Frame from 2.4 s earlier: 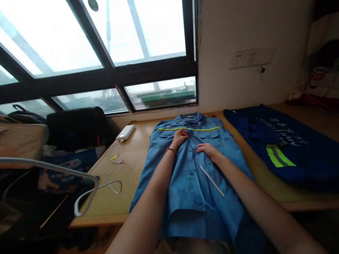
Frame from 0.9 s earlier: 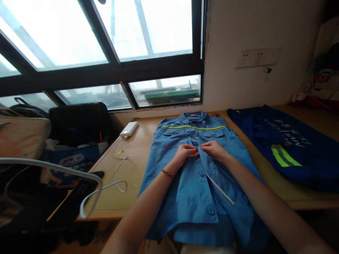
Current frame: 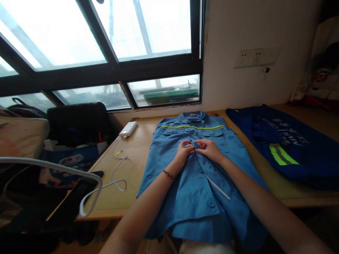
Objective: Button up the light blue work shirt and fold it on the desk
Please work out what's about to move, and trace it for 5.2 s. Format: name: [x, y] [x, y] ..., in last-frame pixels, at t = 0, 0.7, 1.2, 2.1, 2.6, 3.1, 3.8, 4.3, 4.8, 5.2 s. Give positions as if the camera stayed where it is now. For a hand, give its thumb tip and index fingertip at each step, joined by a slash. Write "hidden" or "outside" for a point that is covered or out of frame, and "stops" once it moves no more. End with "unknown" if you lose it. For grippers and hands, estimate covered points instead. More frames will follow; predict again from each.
light blue work shirt: [197, 168] [197, 165] [196, 159] [197, 162] stops
left hand: [195, 148]/[190, 143] [196, 143]/[191, 140] [196, 144]/[194, 136] [198, 156]/[196, 156] [197, 151]/[195, 150] [196, 151]/[195, 151] [198, 149]/[198, 153] [196, 149]/[193, 147] stops
right hand: [197, 151]/[194, 143] [204, 161]/[205, 156] [205, 149]/[203, 149] [205, 147]/[201, 146] unknown

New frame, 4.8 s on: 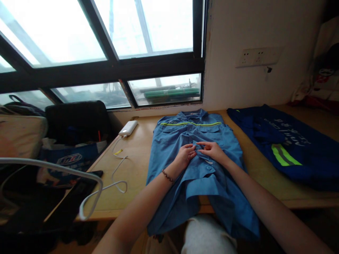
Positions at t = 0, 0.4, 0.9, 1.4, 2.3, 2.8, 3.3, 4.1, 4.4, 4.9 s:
right hand: [199, 152]/[197, 144] [199, 153]/[196, 144] [199, 154]/[195, 143] [198, 155]/[195, 145] [205, 155]/[202, 148] [209, 146]/[209, 145] unknown

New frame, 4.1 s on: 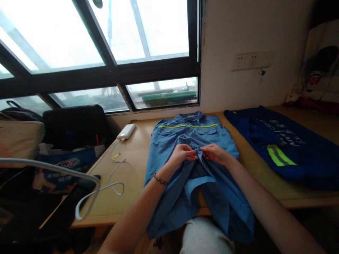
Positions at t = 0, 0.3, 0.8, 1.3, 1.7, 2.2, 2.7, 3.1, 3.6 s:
right hand: [201, 149]/[201, 153] [201, 149]/[199, 152] [201, 151]/[198, 151] [194, 156]/[198, 156] [195, 155]/[193, 150] [197, 157]/[193, 149] [196, 155]/[194, 150] [197, 154]/[196, 149] [198, 156]/[198, 155]

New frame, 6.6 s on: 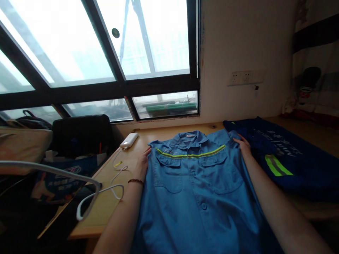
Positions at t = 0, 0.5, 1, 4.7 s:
light blue work shirt: [197, 190] [198, 192] [197, 192] [202, 184]
right hand: [234, 139]/[237, 135] [255, 133]/[257, 131] [223, 144]/[222, 143] unknown

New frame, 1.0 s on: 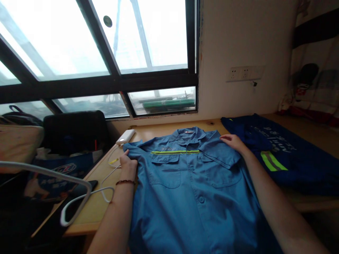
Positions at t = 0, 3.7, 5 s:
light blue work shirt: [193, 188] [199, 180] [198, 183]
left hand: [131, 148]/[133, 145] [153, 173]/[159, 172] [135, 205]/[128, 206]

